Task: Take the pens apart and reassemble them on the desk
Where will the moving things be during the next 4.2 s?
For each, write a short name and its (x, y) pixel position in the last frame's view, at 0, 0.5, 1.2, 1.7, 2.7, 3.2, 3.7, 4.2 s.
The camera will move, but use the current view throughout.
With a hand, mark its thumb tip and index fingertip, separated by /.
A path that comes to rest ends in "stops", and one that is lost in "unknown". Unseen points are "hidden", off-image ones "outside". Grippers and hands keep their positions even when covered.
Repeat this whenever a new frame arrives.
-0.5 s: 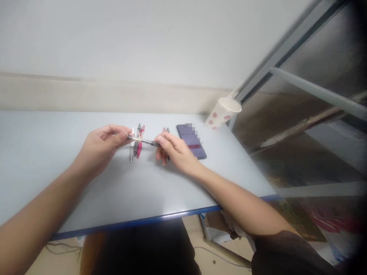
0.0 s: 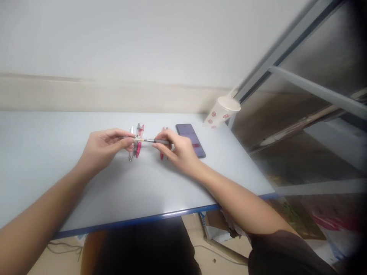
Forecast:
clear click pen with dark gray grip: (150, 141) (149, 144) (154, 155) (162, 146) (175, 129) (165, 148) stops
left hand: (137, 139)/(133, 138) (132, 139)/(130, 140) (142, 145)/(142, 145) (138, 151)/(134, 149) (139, 150)/(135, 150) stops
right hand: (154, 145)/(157, 144) (151, 149)/(155, 150) (149, 158)/(148, 143) (156, 141)/(158, 122) (173, 119)/(178, 105) (157, 137)/(161, 126) (155, 138)/(159, 123) (159, 134)/(164, 124)

